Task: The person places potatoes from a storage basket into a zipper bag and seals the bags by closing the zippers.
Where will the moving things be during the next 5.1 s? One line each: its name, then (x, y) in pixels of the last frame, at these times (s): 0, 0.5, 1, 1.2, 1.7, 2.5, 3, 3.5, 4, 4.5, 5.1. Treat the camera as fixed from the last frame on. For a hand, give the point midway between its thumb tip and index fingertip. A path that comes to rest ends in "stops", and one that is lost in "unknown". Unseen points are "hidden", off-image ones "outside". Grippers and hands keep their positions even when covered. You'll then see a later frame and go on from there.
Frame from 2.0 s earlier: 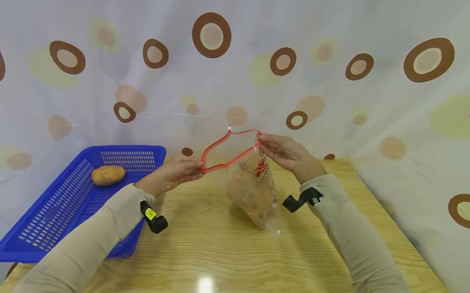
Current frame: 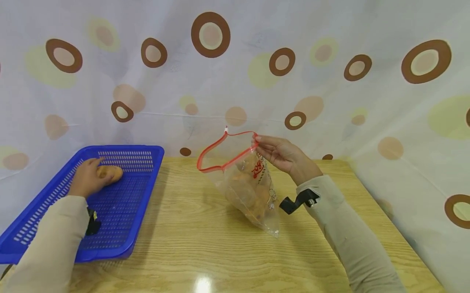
yellow-brown potato: (108, 174) (109, 174) (109, 174) (109, 175) (110, 177) (122, 151) (137, 146) (163, 140) (192, 143) (213, 151) (212, 164)
left hand: (118, 166) (118, 172) (118, 175) (116, 175) (117, 177) (131, 151) (143, 144) (167, 139) (194, 143) (215, 150) (222, 158)

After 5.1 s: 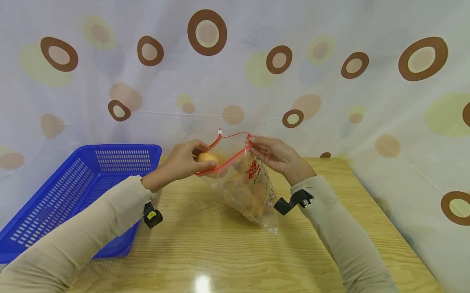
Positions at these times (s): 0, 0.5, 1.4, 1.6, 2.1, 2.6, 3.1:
yellow-brown potato: (209, 163) (216, 170) (215, 169) (215, 168) (222, 160) (228, 152) (228, 153)
left hand: (219, 157) (206, 156) (222, 179) (225, 175) (226, 166) (222, 159) (210, 155)
right hand: (256, 138) (256, 138) (253, 140) (253, 140) (261, 138) (266, 135) (273, 132)

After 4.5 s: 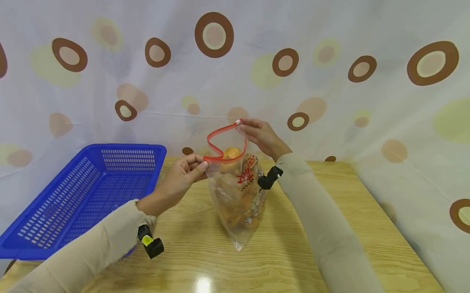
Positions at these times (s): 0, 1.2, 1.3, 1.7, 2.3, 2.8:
yellow-brown potato: (231, 159) (241, 158) stops
clear Toy Story zipper bag of potatoes: (236, 185) (230, 175) stops
left hand: (215, 164) (189, 137) (190, 135) (192, 134) (184, 131) (193, 135)
right hand: (246, 125) (277, 137) stops

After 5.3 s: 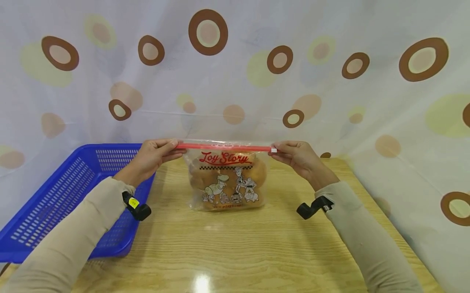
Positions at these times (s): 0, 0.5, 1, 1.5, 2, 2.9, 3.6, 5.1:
clear Toy Story zipper bag of potatoes: (228, 175) (227, 175) (227, 175) (228, 174) (229, 176) (233, 181) (233, 183) (229, 181)
left hand: (189, 142) (188, 143) (188, 143) (188, 144) (202, 153) (271, 153) (273, 149) (259, 147)

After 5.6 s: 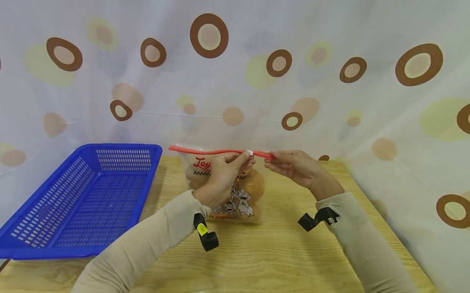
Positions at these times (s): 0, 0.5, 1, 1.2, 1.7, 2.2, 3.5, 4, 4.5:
clear Toy Story zipper bag of potatoes: (225, 183) (225, 183) (226, 183) (226, 183) (229, 182) (233, 184) (237, 185) stops
left hand: (256, 152) (255, 154) (257, 152) (256, 151) (240, 149) (213, 145) (203, 141) (201, 141) (199, 157)
right hand: (274, 153) (266, 152) (266, 151) (265, 151) (270, 152) (276, 151) (285, 157) (263, 175) (263, 177)

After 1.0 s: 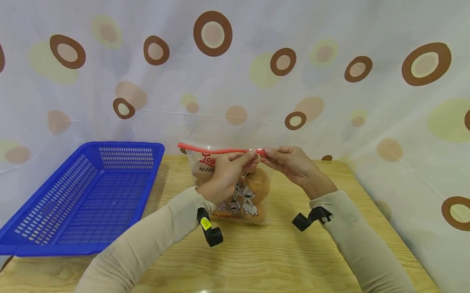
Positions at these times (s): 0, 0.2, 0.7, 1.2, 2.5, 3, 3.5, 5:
clear Toy Story zipper bag of potatoes: (229, 182) (229, 182) (231, 182) (236, 183) (240, 185) (239, 185) (239, 185) (243, 191)
left hand: (260, 152) (259, 151) (243, 148) (215, 144) (206, 140) (204, 140) (201, 156) (240, 184)
right hand: (269, 151) (268, 151) (273, 152) (279, 151) (288, 157) (266, 175) (265, 177) (262, 181)

